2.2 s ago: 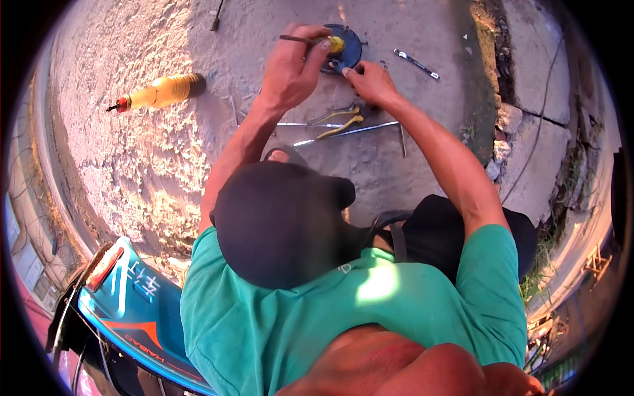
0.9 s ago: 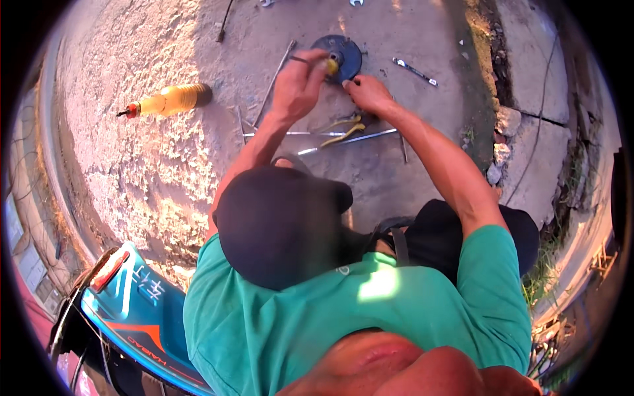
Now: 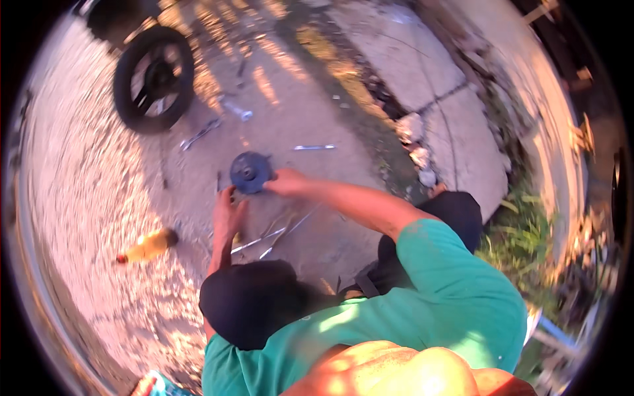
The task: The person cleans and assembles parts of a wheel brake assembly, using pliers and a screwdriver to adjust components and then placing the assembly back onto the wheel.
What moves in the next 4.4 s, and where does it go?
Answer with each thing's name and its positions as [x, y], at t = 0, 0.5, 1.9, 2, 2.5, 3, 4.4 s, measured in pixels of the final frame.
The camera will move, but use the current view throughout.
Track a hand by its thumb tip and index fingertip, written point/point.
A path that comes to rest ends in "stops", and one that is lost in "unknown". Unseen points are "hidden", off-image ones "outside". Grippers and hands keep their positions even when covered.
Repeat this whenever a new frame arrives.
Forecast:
round black drum brake plate: [251, 172] [255, 173] [265, 150] [268, 149] [272, 133] [268, 107] [266, 113]
left hand: [249, 199]/[238, 184] [248, 176]/[229, 154] [276, 170]/[252, 125] [281, 170]/[256, 122] [282, 154]/[251, 108] [238, 133]/[249, 129] [255, 137]/[266, 133]
right hand: [271, 183]/[282, 188] [276, 176]/[284, 185] [272, 135]/[255, 148] [273, 135]/[256, 145] [277, 127]/[258, 129] [284, 100]/[260, 98] [282, 108]/[261, 109]

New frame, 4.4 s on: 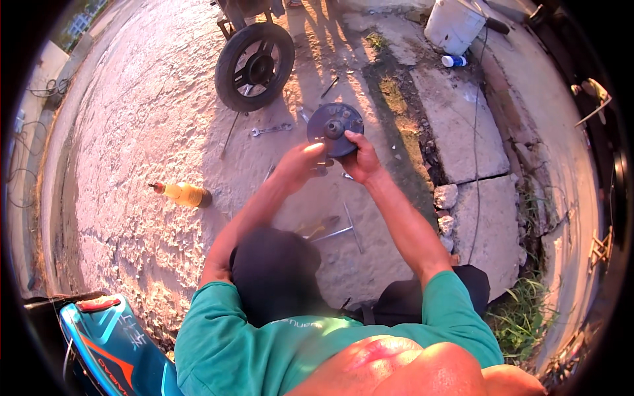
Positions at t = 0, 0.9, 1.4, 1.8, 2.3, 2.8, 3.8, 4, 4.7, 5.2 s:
round black drum brake plate: [335, 130] [318, 125] [328, 126] [339, 130] [340, 134] [336, 138] [336, 144] [334, 141] [308, 127] [312, 127]
left hand: [320, 144]/[329, 146] [309, 140]/[310, 139] [326, 150]/[312, 133] [331, 157]/[323, 133] [325, 149]/[323, 135] [318, 147]/[321, 136] [333, 161]/[328, 141] [336, 163]/[330, 143] [301, 142]/[303, 132] [301, 142]/[304, 130]
right hand: [349, 131]/[332, 126] [334, 129]/[337, 126] [349, 114]/[324, 123] [368, 109]/[333, 116] [371, 112]/[333, 117] [363, 112]/[326, 121] [348, 119]/[330, 133] [344, 120]/[328, 130] [321, 146]/[331, 141] [320, 144]/[323, 160]

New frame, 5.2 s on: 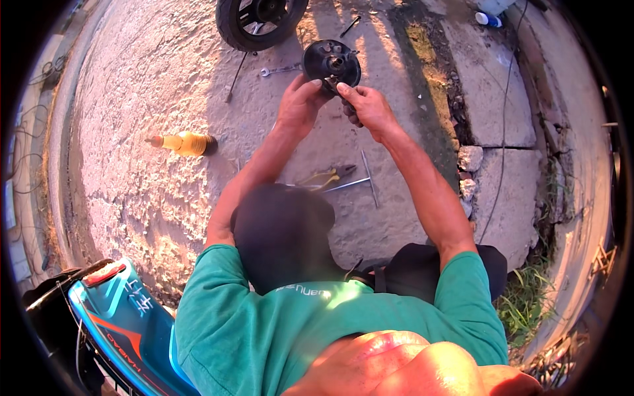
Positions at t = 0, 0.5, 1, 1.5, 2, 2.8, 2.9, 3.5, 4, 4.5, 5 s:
round black drum brake plate: [331, 65] [332, 66] [331, 65] [326, 64] [327, 64] [327, 67] [329, 70] [339, 105] [347, 123] [350, 120] [351, 119]
yellow-handled pliers: [332, 175] [332, 175] [332, 175] [332, 175] [332, 175] [332, 175] [332, 175] [332, 175] [332, 175] [333, 175] [316, 124]
left hand: [317, 82]/[321, 69] [318, 85]/[323, 69] [316, 84]/[322, 68] [315, 84]/[317, 68] [315, 86]/[317, 70] [326, 82]/[323, 76] [329, 81]/[329, 79] [337, 91]/[347, 104] [328, 114]/[331, 118] [322, 194]/[331, 173] [314, 153]/[313, 132]
right hand: [340, 85]/[342, 104] [343, 87]/[353, 100] [341, 89]/[354, 100] [335, 88]/[343, 106] [335, 90]/[341, 106] [337, 95]/[344, 83] [337, 99]/[345, 85] [339, 121]/[354, 105] [350, 130]/[363, 125] [357, 123]/[363, 125] [357, 126]/[362, 125]

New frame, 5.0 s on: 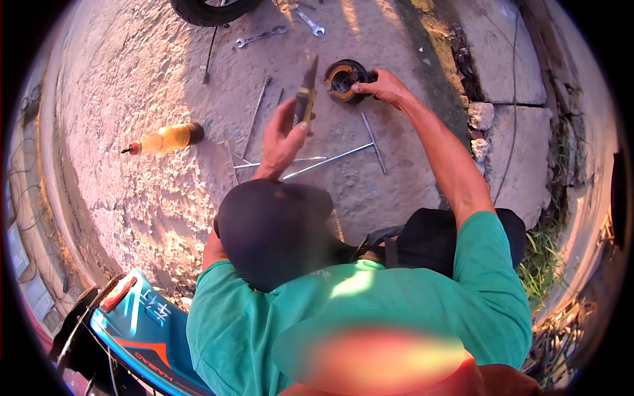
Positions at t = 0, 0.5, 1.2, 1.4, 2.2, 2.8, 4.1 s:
round black drum brake plate: [347, 81] [350, 83] [350, 84] [344, 84] [327, 109] [330, 99] [335, 77]
yellow-handled pliers: [305, 94] [320, 72] [321, 93] [310, 124] [300, 144] stops
left hand: [308, 127]/[303, 102] [319, 99]/[319, 81] [316, 113]/[316, 101] [305, 142]/[300, 130] [313, 94]/[319, 100] [313, 71]/[330, 64] [289, 59]/[312, 62]
right hand: [354, 89]/[359, 86] [357, 88]/[363, 87] [355, 90]/[364, 89] [350, 92]/[359, 87] [336, 122]/[338, 102] [339, 66]/[329, 76] [342, 53]/[335, 56]

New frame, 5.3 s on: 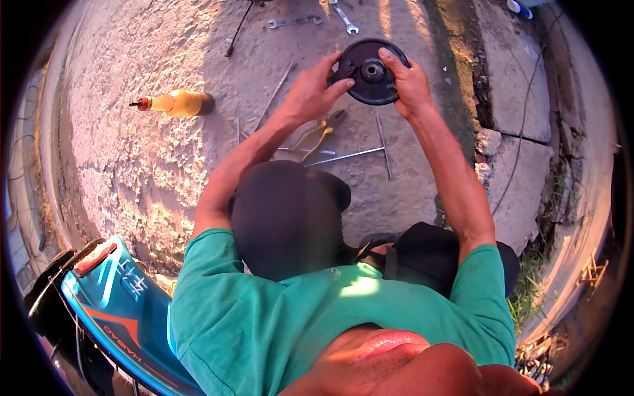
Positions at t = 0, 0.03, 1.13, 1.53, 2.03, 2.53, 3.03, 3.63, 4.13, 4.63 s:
left hand: [348, 81]/[338, 55] [350, 80]/[339, 56] [324, 48]/[327, 43] [322, 53]/[331, 48] [316, 52]/[332, 48] [314, 54]/[329, 50] [309, 49]/[324, 45] [300, 47]/[320, 46] [304, 50]/[323, 49] [307, 51]/[326, 49]

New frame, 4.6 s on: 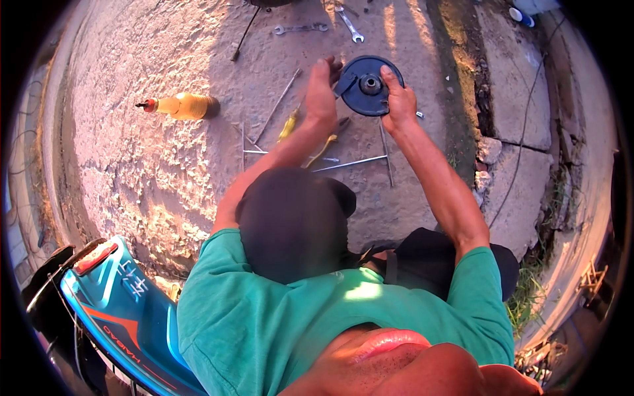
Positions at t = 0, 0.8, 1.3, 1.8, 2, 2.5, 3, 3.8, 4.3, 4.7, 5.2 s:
round black drum brake plate: [371, 86] [371, 88] [368, 88] [387, 75] [380, 77] [378, 84] [374, 84] [372, 81] [377, 81] stops
left hand: [315, 59]/[333, 57] [305, 52]/[323, 52] [318, 60]/[333, 60] outside [342, 30]/[357, 25] [342, 53]/[353, 45] [338, 61]/[348, 53] [318, 47]/[335, 41] [303, 14]/[319, 15] [338, 33]/[358, 37] [326, 36]/[346, 40]
right hand: [383, 69]/[378, 70] [384, 71]/[379, 74] [382, 71]/[378, 75] [404, 59]/[393, 60] [400, 60]/[389, 61] [387, 66]/[380, 69] [387, 66]/[379, 67] [384, 64]/[378, 65] [392, 63]/[384, 65] stops

